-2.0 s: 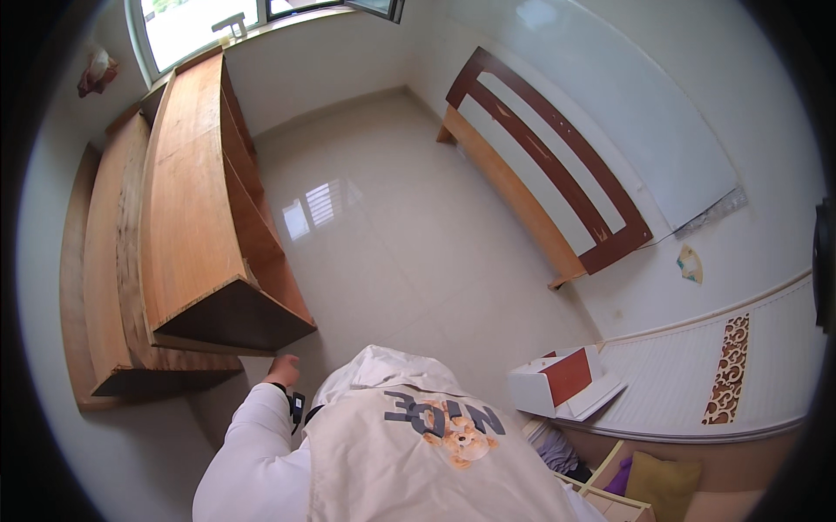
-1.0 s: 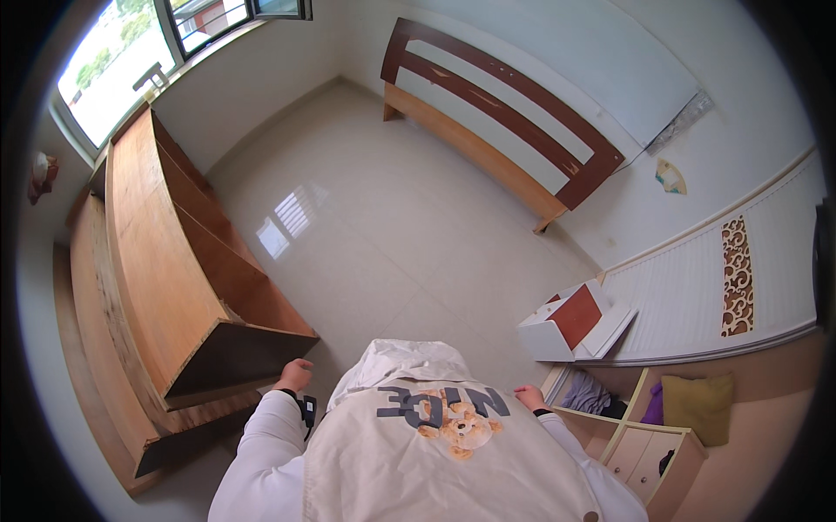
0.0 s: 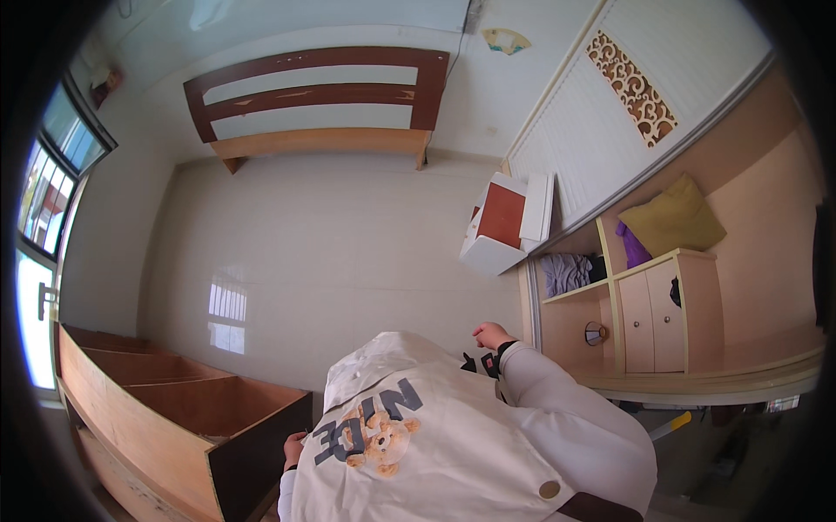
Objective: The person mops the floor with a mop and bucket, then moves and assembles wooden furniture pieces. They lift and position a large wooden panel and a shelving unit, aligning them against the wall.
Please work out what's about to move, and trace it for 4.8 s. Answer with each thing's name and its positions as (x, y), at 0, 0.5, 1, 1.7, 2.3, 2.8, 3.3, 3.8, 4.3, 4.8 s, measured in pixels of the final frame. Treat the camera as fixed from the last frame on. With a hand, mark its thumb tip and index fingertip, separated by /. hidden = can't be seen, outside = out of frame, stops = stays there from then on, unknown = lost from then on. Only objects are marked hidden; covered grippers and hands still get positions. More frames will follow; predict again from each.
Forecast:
left hand: (309, 436)/(304, 432) (304, 425)/(301, 421) (302, 427)/(299, 423) (302, 425)/(299, 420) (301, 406)/(304, 399) (314, 430)/(307, 418) (322, 437)/(319, 426) (323, 439)/(320, 430) (333, 450)/(328, 443) (298, 501)/(297, 503)
right hand: (478, 339)/(474, 336) (488, 352)/(484, 348) (538, 268)/(564, 254) (494, 354)/(497, 353) (501, 350)/(498, 344) (509, 349)/(507, 343) (494, 332)/(487, 327) (486, 320)/(481, 314) (490, 320)/(484, 316) (461, 292)/(454, 290)

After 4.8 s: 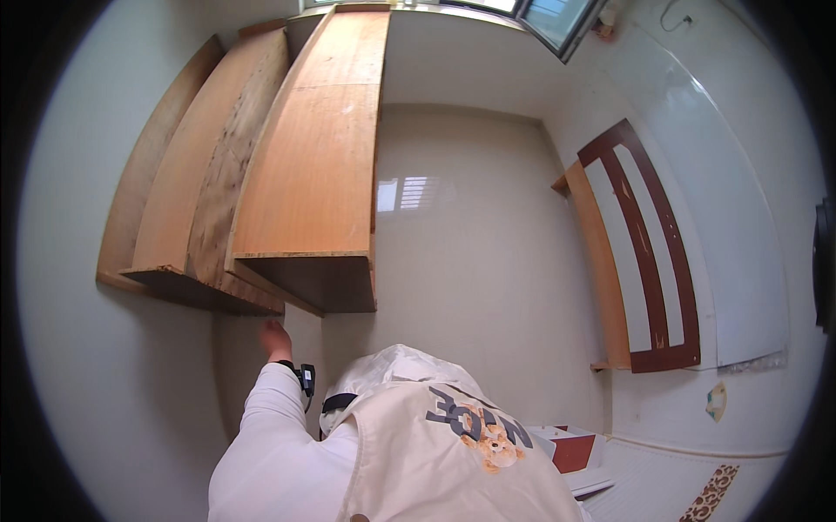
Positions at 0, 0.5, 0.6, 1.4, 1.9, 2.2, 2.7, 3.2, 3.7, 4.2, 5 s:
orange wooden bed base section with compartments: (320, 163) (320, 161) (321, 162) (320, 144) (361, 147) (391, 146) (393, 155) (406, 163) (430, 185) (454, 201) (456, 243)
left hand: (275, 320)/(271, 317) (238, 251)/(228, 253) (239, 252)/(228, 255) (239, 262)/(232, 256) (298, 253)/(280, 246) (344, 265)/(324, 240) (387, 266)/(377, 233) (445, 280)/(443, 240) (384, 311)/(385, 315) (442, 301)/(441, 321) (468, 320)/(471, 329)
right hand: (517, 447)/(516, 440) (470, 305)/(468, 304) (439, 283)/(436, 278) (341, 266)/(355, 263) (409, 265)/(420, 262) (451, 267)/(460, 265) (469, 243)/(470, 235) (449, 217)/(453, 215) (524, 236)/(527, 237) (562, 275)/(565, 278) (552, 298)/(552, 311)

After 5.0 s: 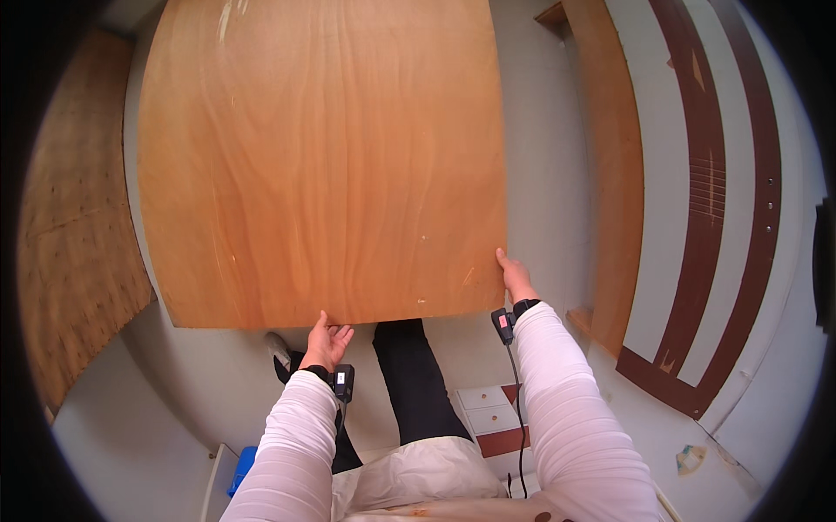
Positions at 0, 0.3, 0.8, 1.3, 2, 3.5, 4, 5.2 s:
orange wooden bed base section with compartments: (327, 130) (327, 144) (337, 155) (340, 160) (363, 227) (362, 226) (361, 232) (417, 275)
left hand: (322, 311)/(337, 313) (281, 316)/(294, 324) (230, 315)/(242, 314) (237, 308)/(247, 304) (328, 398)/(337, 397) (275, 407)/(250, 394) (262, 395)/(244, 386) (302, 398)/(290, 392)
right hand: (499, 249)/(498, 265) (500, 249)/(500, 259) (427, 302)/(424, 312) (431, 282)/(425, 278) (489, 352)/(482, 349) (436, 403)/(426, 395) (446, 383)/(445, 376) (490, 385)/(488, 381)

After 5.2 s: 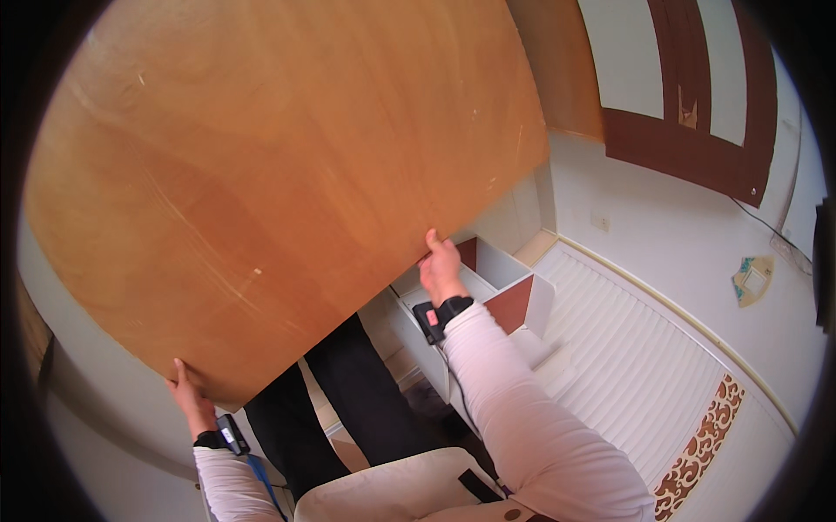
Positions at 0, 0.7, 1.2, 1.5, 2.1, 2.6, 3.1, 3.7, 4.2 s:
orange wooden bed base section with compartments: (287, 137) (305, 123) outside stops
left hand: (175, 358)/(171, 358) (241, 356)/(222, 357) (229, 503)/(230, 509) (232, 490)/(225, 485) (207, 502)/(202, 500) unknown
right hand: (432, 229)/(429, 227) (479, 209)/(470, 214) (503, 345)/(505, 357) (486, 377)/(483, 374) (304, 471)/(319, 462) (63, 196)/(74, 185) unknown

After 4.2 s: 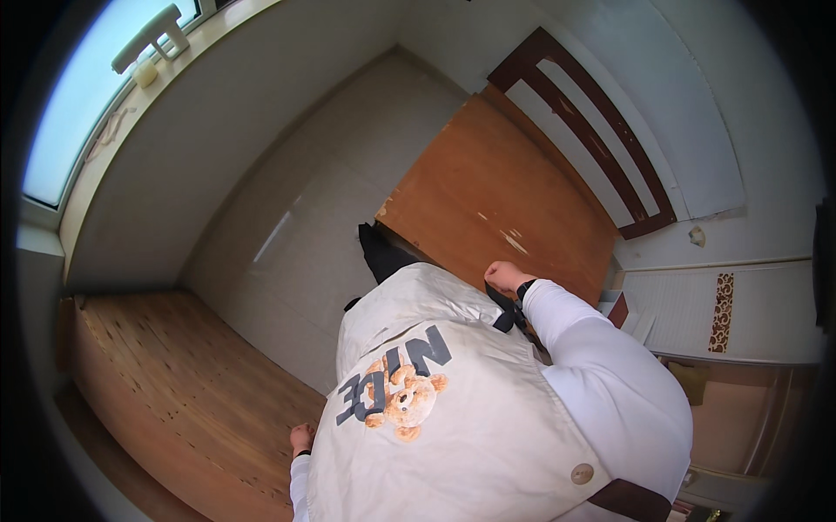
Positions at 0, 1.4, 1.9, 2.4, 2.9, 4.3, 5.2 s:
orange wooden bed base section with compartments: (503, 202) (503, 202) (503, 202) (503, 202) (503, 202) (551, 256) (549, 250)
left hand: (306, 421)/(308, 424) (296, 352)/(294, 353) (399, 313)/(397, 312) (467, 304)/(458, 301) (522, 304)/(520, 304) (546, 412)/(544, 414) (542, 410)/(538, 413)
right hand: (487, 278)/(486, 280) (509, 358)/(507, 360) (518, 427)/(513, 428) (551, 418)/(547, 419) (586, 410)/(581, 412) (577, 326)/(573, 327) (573, 323)/(569, 324)

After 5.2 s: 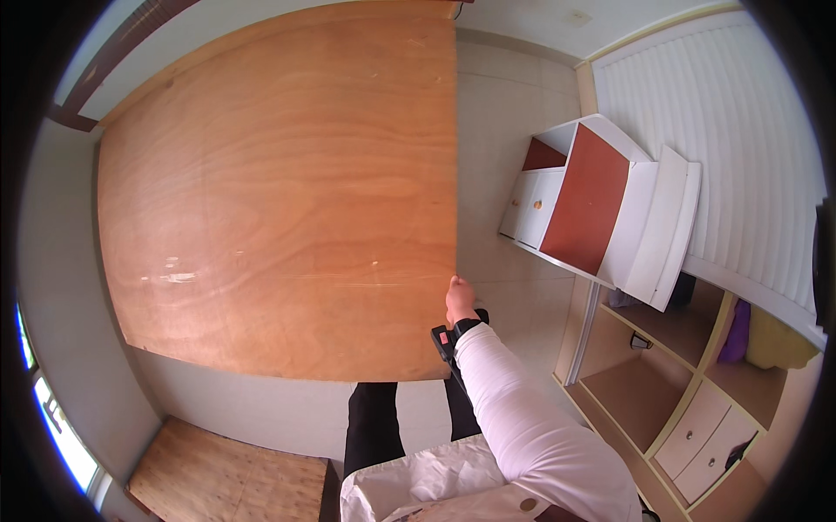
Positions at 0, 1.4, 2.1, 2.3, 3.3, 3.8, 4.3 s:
orange wooden bed base section with compartments: (281, 196) (243, 177) stops
left hand: (350, 507)/(349, 508) (309, 497)/(313, 497) (316, 514)/(315, 510) (299, 505)/(299, 502) (264, 497)/(268, 494) (275, 485)/(278, 482) (262, 478)/(264, 475)
right hand: (455, 276)/(450, 279) (533, 430)/(530, 421) (519, 437)/(519, 434) (513, 444)/(515, 439) (295, 466)/(300, 462) (217, 445)/(222, 438) (257, 453)/(261, 448)

